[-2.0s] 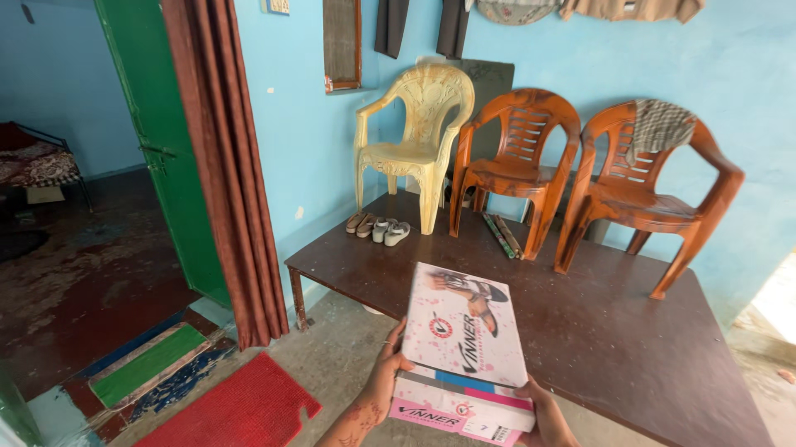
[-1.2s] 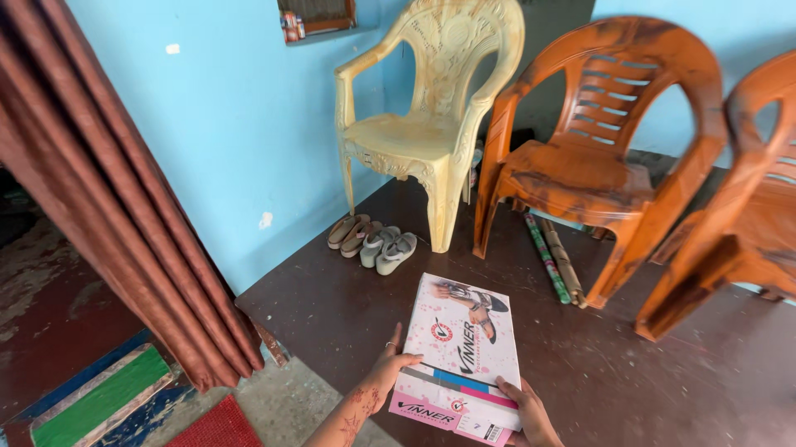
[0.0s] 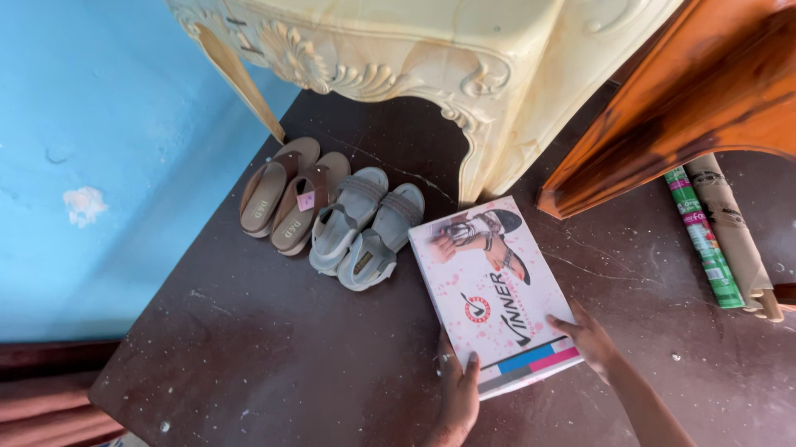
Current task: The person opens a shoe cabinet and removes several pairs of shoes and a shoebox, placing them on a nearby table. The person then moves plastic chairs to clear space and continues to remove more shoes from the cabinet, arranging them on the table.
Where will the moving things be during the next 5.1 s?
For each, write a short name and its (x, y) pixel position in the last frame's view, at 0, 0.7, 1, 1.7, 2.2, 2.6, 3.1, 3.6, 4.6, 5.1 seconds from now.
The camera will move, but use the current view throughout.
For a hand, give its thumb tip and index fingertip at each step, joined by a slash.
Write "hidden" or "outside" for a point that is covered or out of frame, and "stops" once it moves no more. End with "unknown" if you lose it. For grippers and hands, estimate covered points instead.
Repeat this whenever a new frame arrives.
pink and white shoebox: (494, 296) (518, 285) (507, 277) (545, 269) stops
left hand: (473, 353)/(451, 325) (442, 292)/(435, 274) (427, 286)/(421, 262) (428, 412)/(411, 355) unknown
right hand: (550, 318)/(556, 299) (533, 350)/(556, 331) (522, 346)/(543, 322) (557, 383)/(594, 325) unknown

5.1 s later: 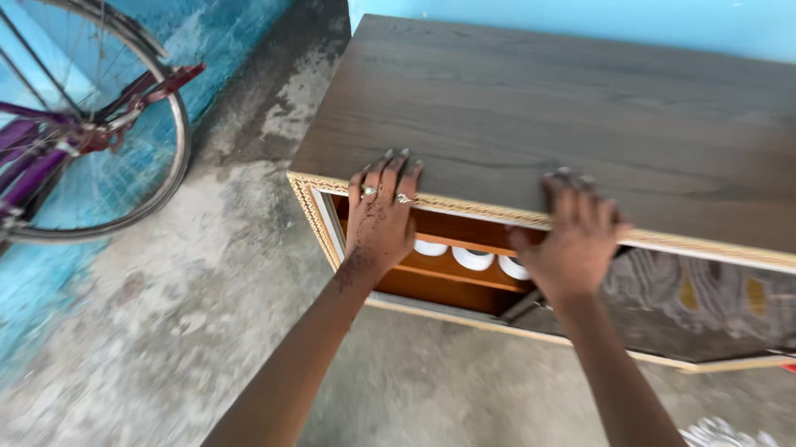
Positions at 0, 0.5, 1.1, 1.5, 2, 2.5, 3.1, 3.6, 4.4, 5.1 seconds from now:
grey slip-on shoe: (404, 252) (404, 252) (404, 252) (404, 252) (396, 249) (387, 252) hidden hidden hidden hidden
grey slip-on shoe: (430, 247) (430, 247) (430, 247) (430, 247) (430, 245) (439, 276) hidden hidden hidden hidden
left hand: (401, 208)/(418, 156) (411, 235)/(416, 205) (392, 264)/(400, 231) (402, 245)/(399, 208) (405, 246)/(400, 221) (402, 278)/(403, 263) unknown
right hand: (524, 233)/(557, 182) (531, 229)/(556, 211) (442, 269)/(448, 240) (437, 271)/(452, 233) (429, 254)/(438, 224) (428, 291)/(433, 267) unknown

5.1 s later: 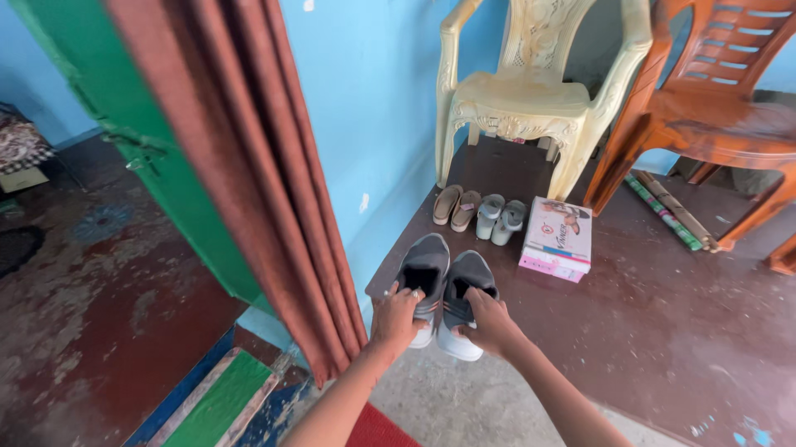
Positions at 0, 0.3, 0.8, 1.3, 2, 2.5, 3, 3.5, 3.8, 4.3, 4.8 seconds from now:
grey slip-on shoe: (422, 279) (430, 256) (431, 267) (440, 275) (425, 248) stops
grey slip-on shoe: (466, 300) (464, 273) (461, 285) (469, 283) (458, 258) stops
left hand: (426, 324)/(422, 295) (434, 290)/(431, 268) (423, 302)/(426, 287) (434, 309)/(437, 301) (439, 276)/(436, 266) (411, 344)/(405, 337) outside unknown
right hand: (455, 332)/(466, 300) (454, 297)/(462, 276) (448, 326)/(451, 307) (458, 320)/(457, 305) (487, 277)/(484, 265) (445, 302)/(436, 290) outside outside unknown

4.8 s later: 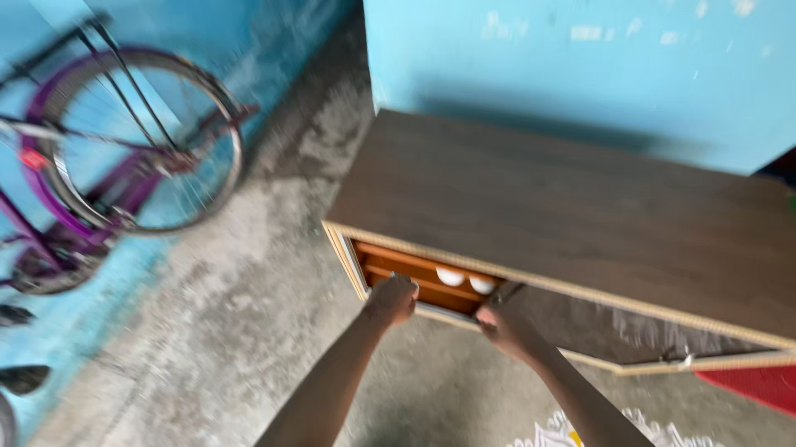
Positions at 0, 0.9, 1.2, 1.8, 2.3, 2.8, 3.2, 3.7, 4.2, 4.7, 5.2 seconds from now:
navy lace-up sneaker: (450, 276) (450, 276) (444, 260) (427, 264) (413, 302) outside outside hidden outside outside outside
navy lace-up sneaker: (483, 284) (483, 284) (466, 273) (451, 281) (454, 312) outside hidden hidden hidden outside outside
left hand: (409, 307)/(410, 300) (441, 272)/(441, 246) (449, 268)/(441, 237) (438, 275)/(435, 263) (435, 315)/(430, 300) outside outside unknown
right hand: (484, 327)/(483, 319) (462, 261)/(486, 238) (470, 258)/(484, 236) (446, 279)/(445, 277) (451, 300)/(457, 296) outside unknown

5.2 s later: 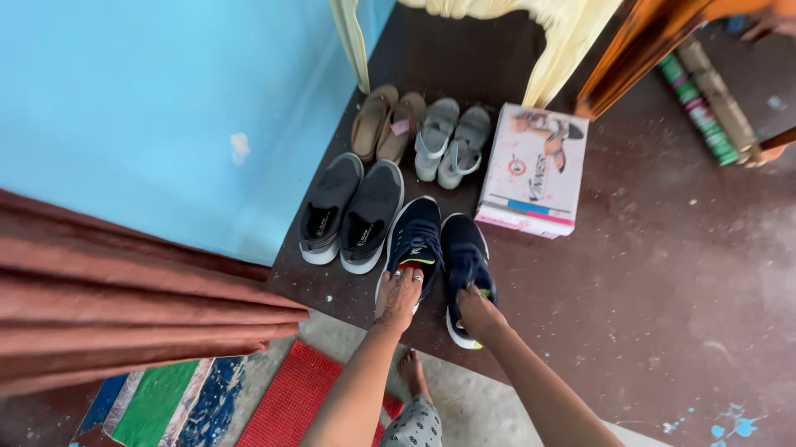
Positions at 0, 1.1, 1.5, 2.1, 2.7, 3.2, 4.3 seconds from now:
navy lace-up sneaker: (412, 255) (413, 253) (411, 232) (398, 259) (398, 259) hidden hidden
navy lace-up sneaker: (468, 276) (447, 270) (451, 252) (446, 265) (446, 265) hidden hidden
left hand: (410, 293)/(416, 276) (409, 294)/(414, 285) (410, 277)/(414, 264) (345, 281)/(336, 262) outside outside unknown
right hand: (458, 323)/(465, 297) (420, 306)/(432, 282) (431, 290)/(439, 277) (381, 240)/(375, 222) outside outside outside

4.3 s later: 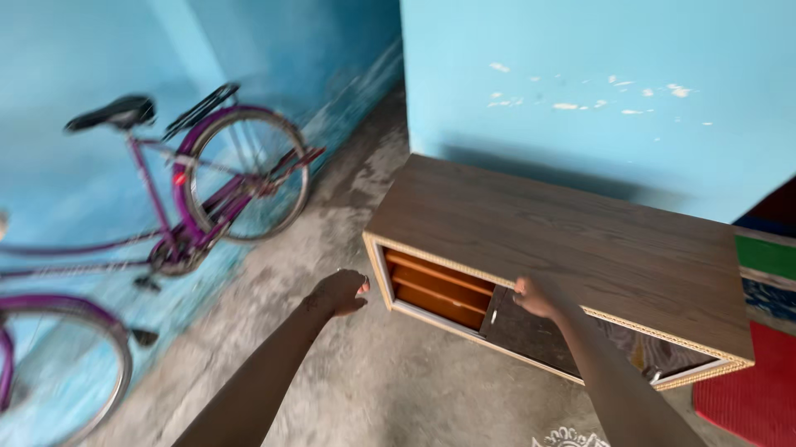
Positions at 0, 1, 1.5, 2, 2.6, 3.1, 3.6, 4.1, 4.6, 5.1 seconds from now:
pair of brown flip-flops with braided straps: hidden (408, 289) (408, 289) (408, 289) (408, 289) (406, 282) (410, 287) (402, 303) (396, 305) (403, 302)
left hand: (365, 302)/(365, 290) (406, 308)/(408, 298) (420, 303)/(426, 296) (409, 301)/(414, 292) (417, 292)/(421, 278) (425, 281)/(427, 271) (425, 272)/(425, 267) (422, 303)/(420, 299) (403, 326)/(408, 304) (411, 323)/(411, 300)
right hand: (515, 296)/(517, 289) (436, 319)/(440, 306) (441, 314)/(450, 298) (424, 310)/(434, 290) (430, 306)/(439, 287) (424, 292)/(427, 278) (430, 297)/(427, 285) (417, 313)/(422, 308) (405, 330)/(415, 305) (414, 325)/(418, 303)

